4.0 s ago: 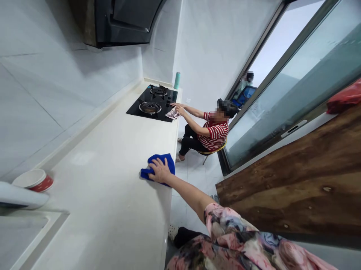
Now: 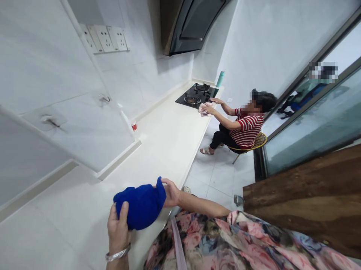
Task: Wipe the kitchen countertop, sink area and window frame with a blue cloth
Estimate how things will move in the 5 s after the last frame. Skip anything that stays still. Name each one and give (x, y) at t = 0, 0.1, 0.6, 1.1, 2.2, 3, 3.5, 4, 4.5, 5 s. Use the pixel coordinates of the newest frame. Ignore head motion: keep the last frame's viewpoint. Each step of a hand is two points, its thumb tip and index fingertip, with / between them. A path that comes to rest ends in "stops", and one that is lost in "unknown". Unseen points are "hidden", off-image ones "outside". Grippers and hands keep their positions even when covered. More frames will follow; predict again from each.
blue cloth: (140, 205) (146, 205) (142, 205) (132, 184) (144, 208) (127, 201) (141, 204) (130, 170) (148, 195) (142, 195)
left hand: (126, 201)/(125, 199) (136, 201)/(133, 196) (131, 202)/(123, 200) (116, 197)/(115, 189) (137, 219)/(138, 217) unknown
right hand: (157, 178)/(150, 189) (161, 176)/(152, 187) (162, 178)/(154, 187) (153, 165)/(152, 165) (156, 201)/(153, 194) (155, 163)/(148, 158) (155, 167)/(152, 163) (148, 143)/(150, 147) (165, 182)/(165, 185) (150, 197)/(143, 186)

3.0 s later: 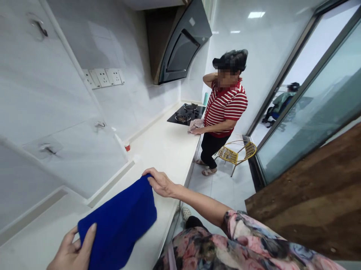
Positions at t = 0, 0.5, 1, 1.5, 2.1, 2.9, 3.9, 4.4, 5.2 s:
blue cloth: (120, 223) (134, 226) (123, 188) (142, 218) (136, 220) (140, 184) (134, 197) (137, 210) (143, 222)
right hand: (148, 180)/(141, 176) (148, 185)/(146, 181) (140, 160)/(142, 165) (160, 201)/(161, 204) (145, 221)/(137, 209) (146, 185)/(143, 178) (140, 197)/(135, 189) (143, 204)/(139, 201) (152, 208)/(146, 203)

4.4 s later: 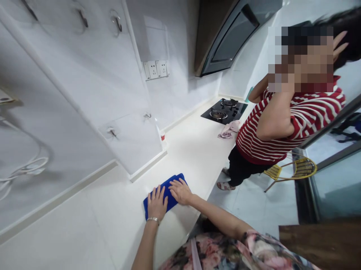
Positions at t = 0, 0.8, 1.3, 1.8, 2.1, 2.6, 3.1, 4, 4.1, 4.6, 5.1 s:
blue cloth: (165, 195) (169, 207) (169, 208) (169, 207) (168, 207) (167, 206) (167, 207) (167, 209) (167, 209) (174, 205) (181, 173)
left hand: (165, 197)/(164, 187) (169, 210)/(166, 198) (169, 211)/(167, 199) (167, 210)/(166, 198) (167, 210)/(166, 198) (166, 210)/(165, 198) (166, 209)/(165, 198) (158, 210)/(156, 200) (147, 213)/(143, 204) (119, 217)/(110, 215) (120, 219)/(110, 215)
right hand: (171, 192)/(168, 187) (178, 198)/(173, 191) (179, 200)/(174, 193) (179, 200)/(173, 193) (179, 200)/(173, 193) (179, 199)/(173, 192) (178, 200)/(173, 192) (176, 202)/(174, 189) (175, 203)/(173, 190) (169, 209)/(166, 194) (177, 174)/(178, 163)

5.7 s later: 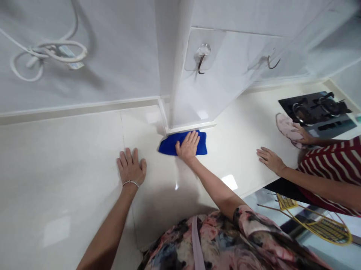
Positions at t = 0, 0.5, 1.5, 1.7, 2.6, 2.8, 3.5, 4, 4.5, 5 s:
blue cloth: (183, 143) (164, 180) (222, 153) (206, 140) (190, 195) (217, 189) (202, 139) (173, 176) (221, 183) (213, 145)
right hand: (177, 142)/(190, 132) (158, 189)/(158, 168) (219, 151)/(230, 145) (200, 138)/(211, 132) (185, 200)/(185, 181) (214, 189)/(215, 175) (197, 137)/(207, 130) (167, 182)/(168, 163) (218, 183)/(221, 170) (212, 144)/(221, 138)

